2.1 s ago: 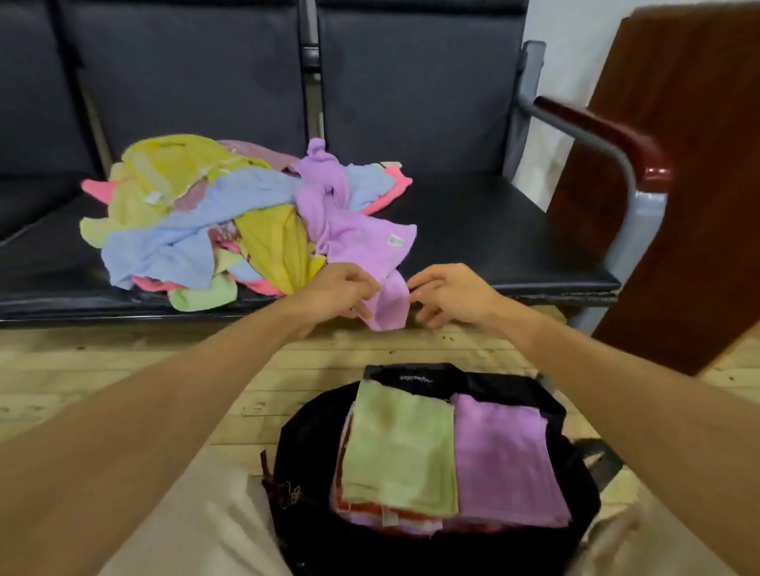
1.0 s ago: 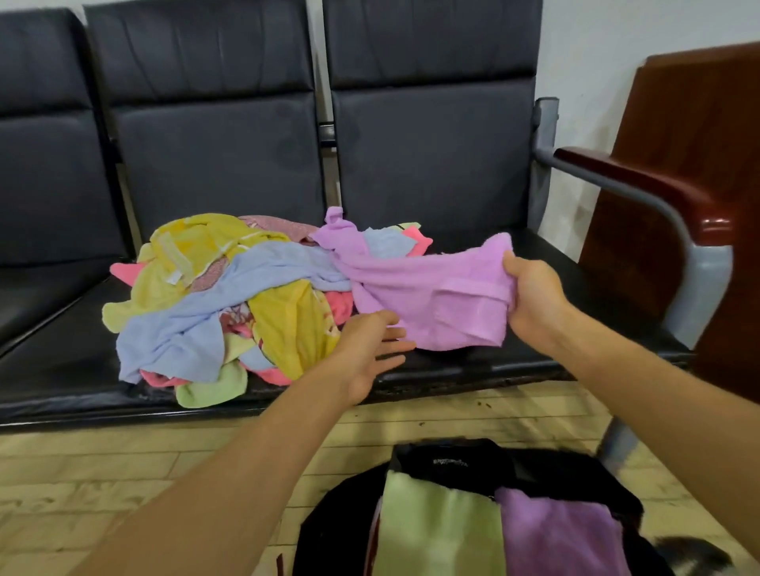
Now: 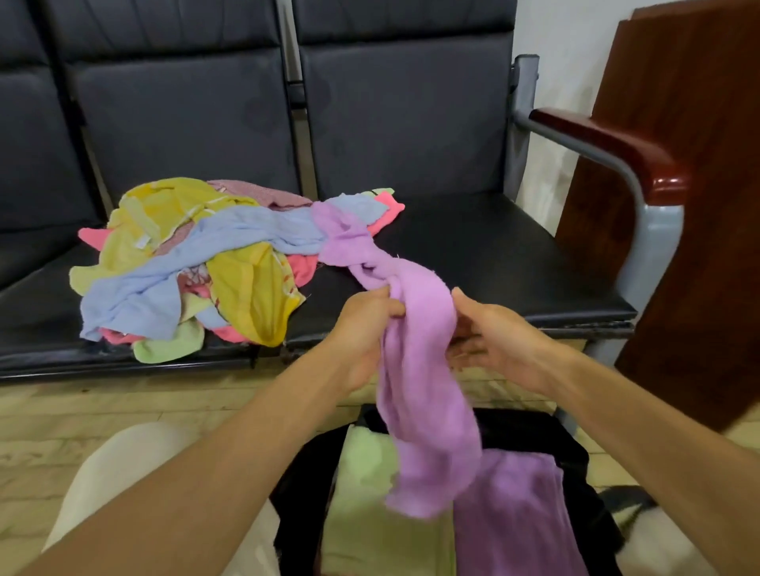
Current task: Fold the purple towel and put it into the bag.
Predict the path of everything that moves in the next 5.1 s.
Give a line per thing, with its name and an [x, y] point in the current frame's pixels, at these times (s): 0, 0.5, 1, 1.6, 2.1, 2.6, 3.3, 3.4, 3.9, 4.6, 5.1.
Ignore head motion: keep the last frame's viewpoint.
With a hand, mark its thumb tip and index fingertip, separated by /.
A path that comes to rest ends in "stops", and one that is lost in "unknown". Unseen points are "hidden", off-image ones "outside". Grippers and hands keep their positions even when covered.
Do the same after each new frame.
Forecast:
purple towel: [418, 327] [432, 344] [434, 377] [417, 364] [403, 378] [399, 452] [418, 387] [414, 376] [416, 358] [428, 368] [457, 297]
left hand: [411, 302]/[421, 302] [419, 351]/[436, 352] [402, 350]/[422, 361] [316, 281]/[331, 294] [312, 279]/[312, 291] [374, 378]/[377, 392] [295, 274]/[314, 268] [288, 267]/[304, 263] [294, 279]/[308, 254] [308, 219]/[320, 215] [269, 118]/[274, 131]
right hand: [448, 291]/[429, 321] [444, 303]/[440, 313] [442, 333]/[459, 350] [502, 300]/[485, 303] [502, 305]/[488, 300] [453, 397]/[421, 385] [514, 298]/[503, 285] [528, 293]/[515, 282] [584, 282]/[566, 249] [565, 243]/[546, 230] [693, 138]/[687, 111]

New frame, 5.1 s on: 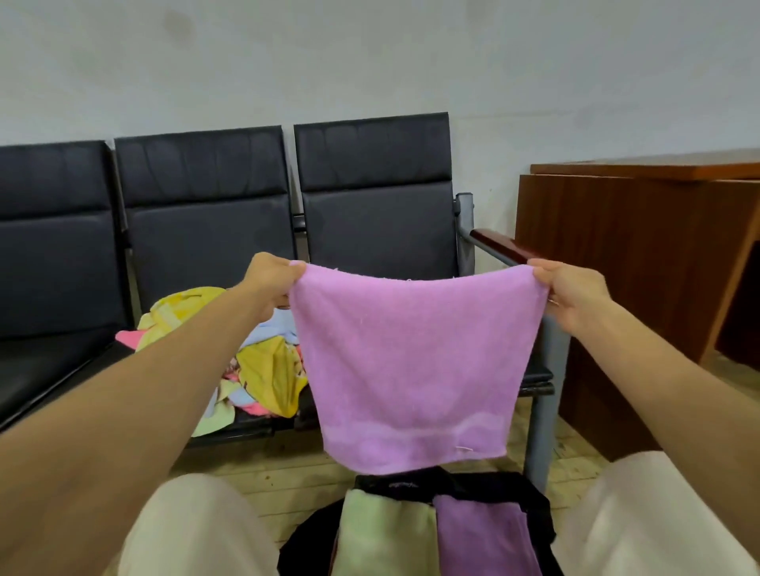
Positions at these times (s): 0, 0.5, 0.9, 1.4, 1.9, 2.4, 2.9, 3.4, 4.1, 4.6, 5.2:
purple towel: [416, 366] [415, 373] [408, 358] [413, 367] [411, 337] [404, 339] [408, 372] [407, 360] [403, 365] [407, 366] [405, 373]
left hand: [303, 268]/[307, 276] [306, 268]/[308, 265] [291, 275]/[289, 267] [289, 256]/[289, 260] [291, 262]/[306, 263] [329, 278]/[326, 276] [335, 371]/[339, 372] [332, 358]/[337, 354] [324, 374]/[320, 382] [344, 370]/[324, 368] [330, 337]/[334, 339]
right hand: [529, 274]/[524, 261] [521, 270]/[520, 257] [510, 273]/[511, 254] [508, 264]/[513, 268] [496, 233]/[490, 234] [461, 252]/[459, 260] [472, 350]/[477, 364] [471, 327]/[467, 329] [486, 361]/[483, 361] [473, 356]/[489, 369] [461, 359]/[464, 365]

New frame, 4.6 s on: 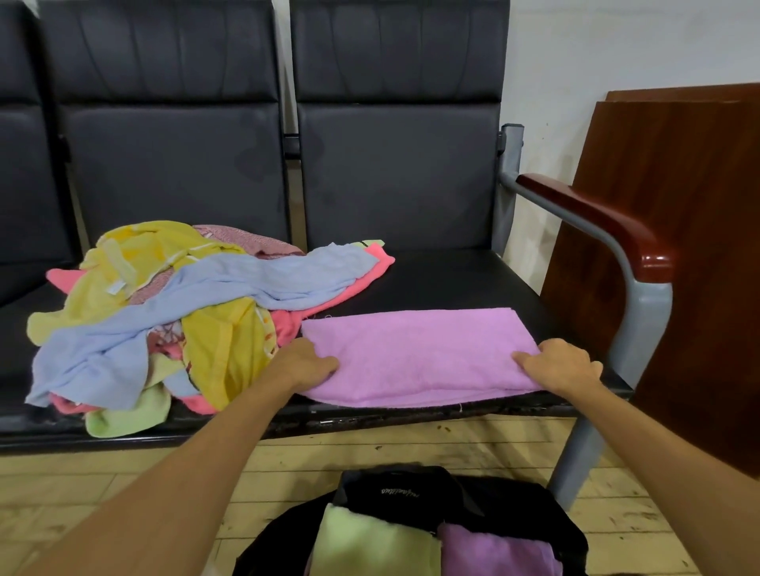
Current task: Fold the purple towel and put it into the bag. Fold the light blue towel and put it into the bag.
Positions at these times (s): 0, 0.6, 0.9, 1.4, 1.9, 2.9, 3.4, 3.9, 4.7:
purple towel: [422, 356] [420, 370] [442, 367] [456, 363] [458, 371] [464, 492] outside outside [477, 575]
left hand: [334, 356]/[307, 347] [313, 311]/[321, 312] [390, 290]/[381, 293] [503, 334]/[506, 361] [412, 367]/[431, 359] [409, 458]/[412, 457] [462, 536]/[449, 533] [458, 567]/[431, 533] [390, 440]/[399, 442]
right hand: [515, 350]/[537, 371] [501, 356]/[502, 363] [503, 354]/[496, 356] [512, 357]/[492, 360] [490, 346]/[488, 349] [491, 413]/[482, 424] [545, 544]/[557, 551] outside [429, 427]/[432, 437]

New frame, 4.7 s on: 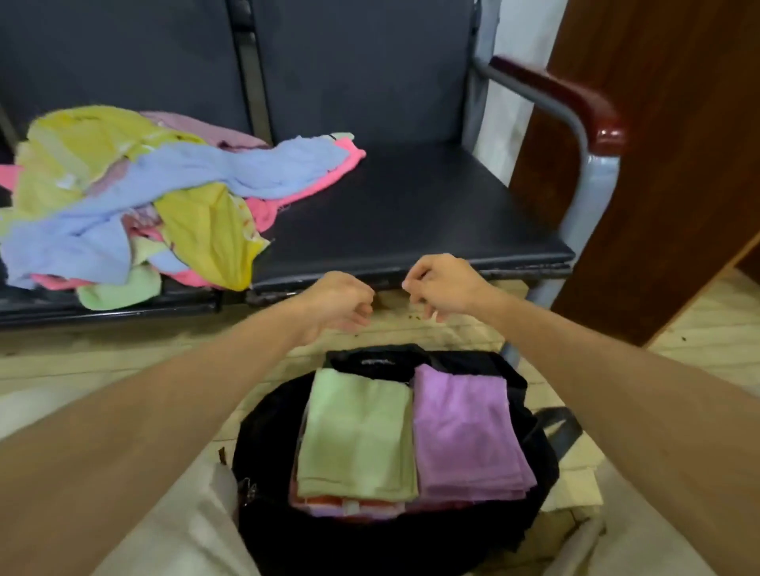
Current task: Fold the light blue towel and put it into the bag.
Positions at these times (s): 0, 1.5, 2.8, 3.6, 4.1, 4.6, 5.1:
light blue towel: [160, 178] [101, 163] [409, 259] [405, 292] [394, 308] [435, 294] [410, 331]
left hand: [370, 295]/[377, 297] [76, 165]/[104, 170] [339, 238]/[328, 254] [342, 244]/[356, 252] [362, 299]/[386, 286] [367, 213]/[395, 210] [286, 224]/[307, 219]
right hand: [403, 284]/[406, 291] [187, 193]/[182, 206] [465, 250]/[451, 251] [458, 245]/[465, 263] [453, 283]/[440, 287] [543, 208]/[542, 223] [521, 221]/[534, 221]

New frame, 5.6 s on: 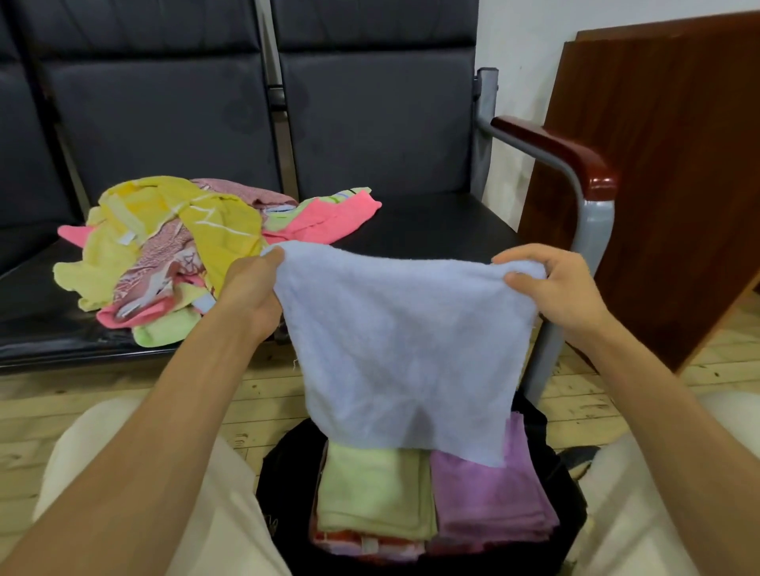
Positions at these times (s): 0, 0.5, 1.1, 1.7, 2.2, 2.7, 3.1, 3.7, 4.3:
light blue towel: [410, 350] [410, 333] [405, 276] [406, 280] [406, 260] [402, 228] [408, 278] [403, 269] [403, 272]
left hand: [283, 250]/[289, 255] [277, 238]/[287, 242] [254, 148]/[258, 147] [261, 149]/[258, 141] [255, 110]/[254, 124] [279, 112]/[284, 120] [320, 254]/[322, 258] [307, 248]/[309, 250] [318, 288]/[315, 295]
right hand: [506, 272]/[491, 261] [524, 237]/[524, 220] [546, 152]/[540, 140] [555, 163]/[547, 154] [552, 140]/[550, 135] [509, 111]/[506, 106] [498, 266]/[481, 264] [493, 233]/[485, 222] [494, 284]/[489, 277]

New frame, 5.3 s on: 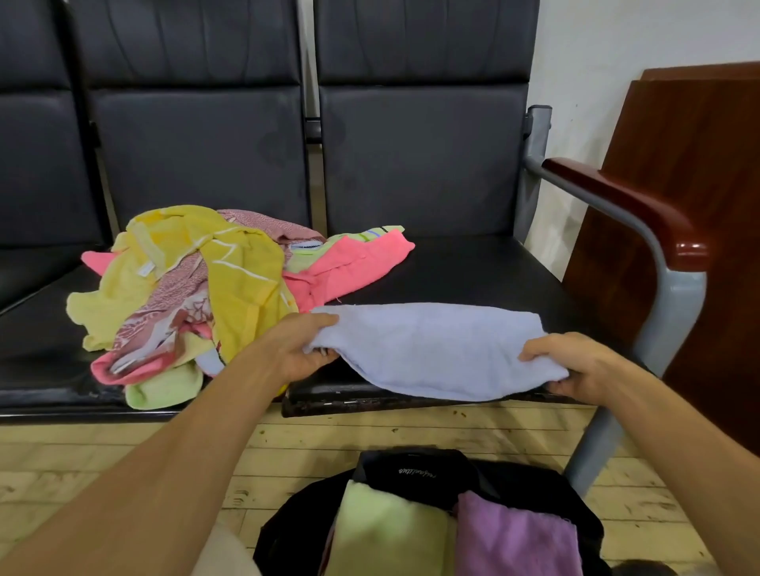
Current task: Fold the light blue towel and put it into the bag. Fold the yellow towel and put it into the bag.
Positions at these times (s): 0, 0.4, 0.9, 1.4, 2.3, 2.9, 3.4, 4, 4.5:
light blue towel: [437, 348] [481, 352] [504, 342] [504, 354] [488, 415] [412, 532] [388, 572] outside outside
left hand: [342, 322]/[344, 320] [397, 271]/[400, 281] [536, 328]/[540, 355] [449, 353]/[458, 337] [428, 358]/[471, 403] [380, 476]/[372, 465] [349, 535]/[341, 528] [363, 502]/[359, 484] [273, 356]/[284, 350]
right hand: [516, 359]/[525, 352] [531, 344]/[530, 345] [547, 335]/[532, 341] [525, 326]/[520, 331] [535, 353]/[546, 369] [470, 491]/[472, 497] [433, 563]/[444, 554] [449, 520]/[447, 532] [345, 338]/[341, 352]

